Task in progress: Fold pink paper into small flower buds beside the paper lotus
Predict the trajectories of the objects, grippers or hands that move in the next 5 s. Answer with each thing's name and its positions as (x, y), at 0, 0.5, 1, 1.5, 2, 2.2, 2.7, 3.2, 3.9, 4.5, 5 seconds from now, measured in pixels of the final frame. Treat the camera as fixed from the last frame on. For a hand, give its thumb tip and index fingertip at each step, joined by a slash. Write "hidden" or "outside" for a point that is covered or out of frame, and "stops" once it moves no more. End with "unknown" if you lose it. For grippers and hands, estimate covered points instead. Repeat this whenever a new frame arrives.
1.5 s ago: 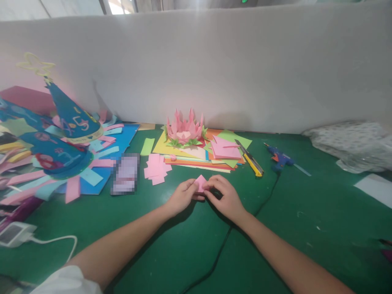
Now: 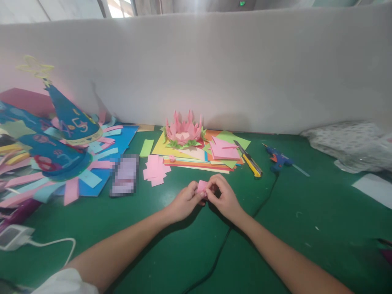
left hand: (206, 191)/(202, 194) (205, 190)/(200, 194) (204, 189)/(203, 191) (204, 188)/(202, 191) (203, 187)/(200, 193) (203, 188)/(200, 193) (205, 190)/(205, 192) (200, 185)/(197, 182) (201, 186)/(195, 183) (201, 187)/(194, 188) (201, 187)/(197, 184)
right hand: (208, 189)/(209, 191) (206, 189)/(205, 186) (205, 188)/(206, 190) (206, 188)/(205, 189) (205, 189)/(203, 191) (204, 190)/(202, 191) (205, 190)/(204, 192) (206, 189)/(204, 187) (204, 200)/(205, 189) stops

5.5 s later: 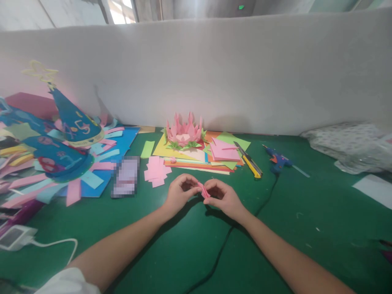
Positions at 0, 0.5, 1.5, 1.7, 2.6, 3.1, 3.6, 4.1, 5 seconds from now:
left hand: (201, 188)/(198, 184) (201, 189)/(195, 187) (203, 190)/(199, 185) (203, 192)/(200, 187) (200, 195)/(203, 193) (202, 192)/(202, 191) (205, 191)/(204, 189) (205, 191)/(203, 193) (203, 187)/(197, 183)
right hand: (204, 203)/(207, 192) (205, 202)/(206, 192) (208, 194)/(205, 191) (206, 196)/(207, 195) (207, 191)/(205, 193) (207, 191)/(204, 190) (205, 190)/(206, 191) (202, 194)/(205, 198) (207, 187)/(209, 195)

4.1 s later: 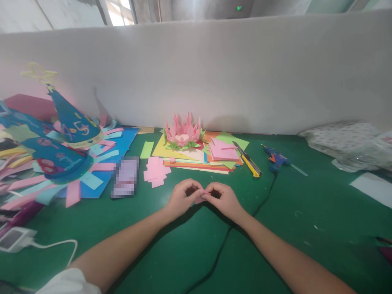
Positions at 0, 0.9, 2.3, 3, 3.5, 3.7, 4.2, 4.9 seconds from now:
small folded pink paper: (204, 194) (203, 188) (199, 187) (200, 188) (203, 189) stops
left hand: (204, 191)/(202, 193) (202, 187)/(197, 183) (200, 187)/(199, 183) (201, 190)/(202, 186) (203, 190)/(206, 187) stops
right hand: (201, 193)/(204, 198) (206, 187)/(208, 195) (205, 197)/(201, 190) (205, 191)/(204, 193) (206, 190)/(208, 195) stops

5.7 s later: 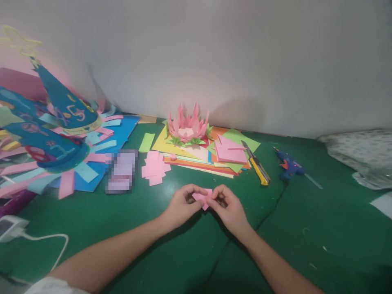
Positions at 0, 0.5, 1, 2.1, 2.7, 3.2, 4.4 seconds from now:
small folded pink paper: (204, 198) (207, 189) (204, 194) stops
left hand: (207, 202)/(206, 195) (210, 192)/(199, 182) (206, 198)/(199, 183) (208, 193)/(198, 184) (208, 195)/(207, 192) stops
right hand: (208, 198)/(215, 200) (212, 190)/(218, 187) (210, 194)/(211, 185) (211, 195)/(211, 195) (212, 195)/(211, 197) (212, 196)/(208, 198) (216, 190)/(214, 185)

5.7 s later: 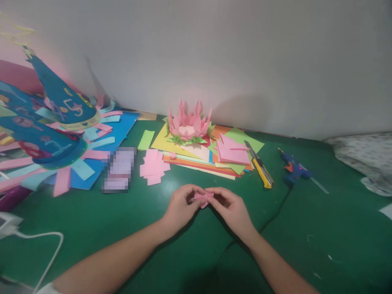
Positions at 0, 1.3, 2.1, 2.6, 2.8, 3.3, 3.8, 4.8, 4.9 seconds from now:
left hand: (206, 198)/(205, 196) (206, 197)/(192, 186) (212, 204)/(197, 190) (210, 197)/(200, 190) (210, 197)/(203, 194) (211, 201)/(208, 201) (209, 197)/(207, 199) (209, 198)/(210, 203) (209, 199)/(209, 203)
right hand: (209, 197)/(205, 192) (208, 198)/(205, 190) (210, 200)/(212, 208) (211, 195)/(210, 201) (212, 196)/(209, 191) (212, 199)/(207, 198) (212, 200)/(206, 199) (211, 196)/(212, 193) (211, 196)/(212, 195)

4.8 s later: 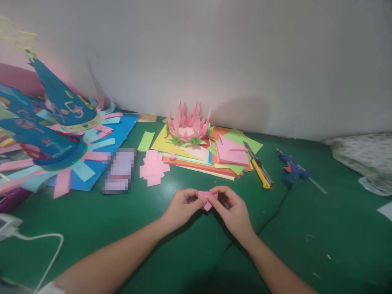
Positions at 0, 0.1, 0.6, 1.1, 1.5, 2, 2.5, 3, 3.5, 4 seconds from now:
left hand: (209, 198)/(209, 203) (209, 199)/(209, 204) (208, 197)/(205, 200) (205, 190)/(205, 202) (212, 200)/(208, 201) (211, 200)/(207, 199) (213, 206)/(207, 205) (213, 204)/(208, 205) (208, 196)/(201, 193) (205, 192)/(207, 188)
right hand: (210, 197)/(211, 193) (210, 196)/(211, 195) (210, 197)/(211, 192) (209, 200)/(210, 193) (211, 197)/(211, 192) (212, 199)/(211, 193) (211, 201)/(212, 203) (208, 199)/(211, 201) (214, 199)/(216, 203) (211, 200)/(204, 198)

